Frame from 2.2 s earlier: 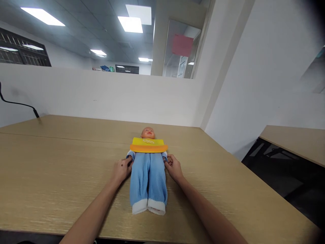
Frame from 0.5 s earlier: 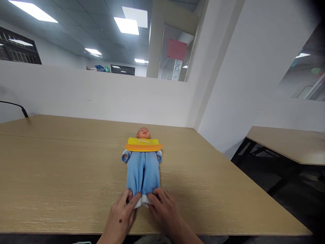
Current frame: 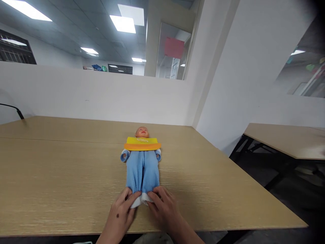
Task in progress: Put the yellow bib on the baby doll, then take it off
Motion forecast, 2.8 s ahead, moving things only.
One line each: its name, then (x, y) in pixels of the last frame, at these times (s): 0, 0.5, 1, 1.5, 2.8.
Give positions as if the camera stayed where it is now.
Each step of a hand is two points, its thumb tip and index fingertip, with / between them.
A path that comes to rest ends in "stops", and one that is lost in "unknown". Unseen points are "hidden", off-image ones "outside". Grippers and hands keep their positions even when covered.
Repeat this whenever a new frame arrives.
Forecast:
left hand: (134, 200)/(142, 193) (133, 202)/(142, 191) (127, 204)/(138, 189) (116, 176)/(120, 174) (133, 133)/(134, 136)
right hand: (150, 199)/(148, 196) (152, 199)/(149, 199) (153, 200)/(149, 198) (166, 169)/(165, 171) (151, 137)/(152, 138)

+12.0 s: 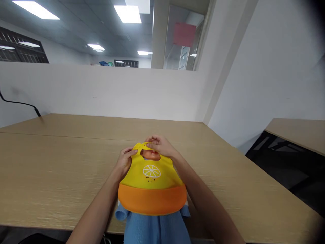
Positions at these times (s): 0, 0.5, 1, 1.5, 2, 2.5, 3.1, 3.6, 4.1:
yellow and orange silicone bib: (152, 180) (151, 181) (183, 168) (206, 176) (203, 178) (202, 178) (203, 178) (208, 177) (208, 177)
baby doll in blue overalls: (155, 222) (155, 222) (155, 222) (155, 222) (155, 222) (155, 222) (155, 222) (155, 222) (161, 205)
right hand: (146, 145)/(147, 143) (143, 146)/(144, 145) (193, 125)/(196, 124) (222, 155)/(225, 154) (232, 165)/(232, 161) (234, 171)/(232, 168) (230, 167)/(228, 164) unknown

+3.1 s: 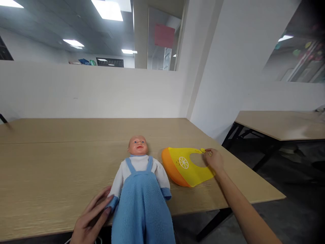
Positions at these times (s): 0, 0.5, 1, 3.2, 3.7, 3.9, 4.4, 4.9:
baby doll in blue overalls: (141, 190) (141, 190) (141, 186) (141, 149) (140, 153) (139, 153) stops

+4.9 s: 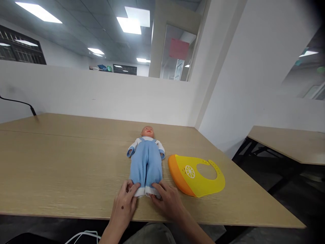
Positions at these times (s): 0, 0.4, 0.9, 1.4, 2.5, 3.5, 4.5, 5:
yellow and orange silicone bib: (193, 175) (193, 175) (193, 175) (193, 175) (193, 175) (192, 175) (165, 175) (149, 148)
left hand: (132, 192)/(141, 185) (132, 191)/(142, 183) (131, 190)/(137, 180) (142, 190)/(145, 188) (138, 191)/(143, 186) (137, 191)/(142, 184) (133, 174)/(135, 166) (134, 132)/(136, 136)
right hand: (152, 194)/(152, 187) (154, 192)/(152, 185) (161, 192)/(153, 182) (160, 194)/(152, 188) (177, 187)/(175, 180) (217, 184)/(219, 181) (184, 130)/(173, 127) (165, 121)/(161, 122)

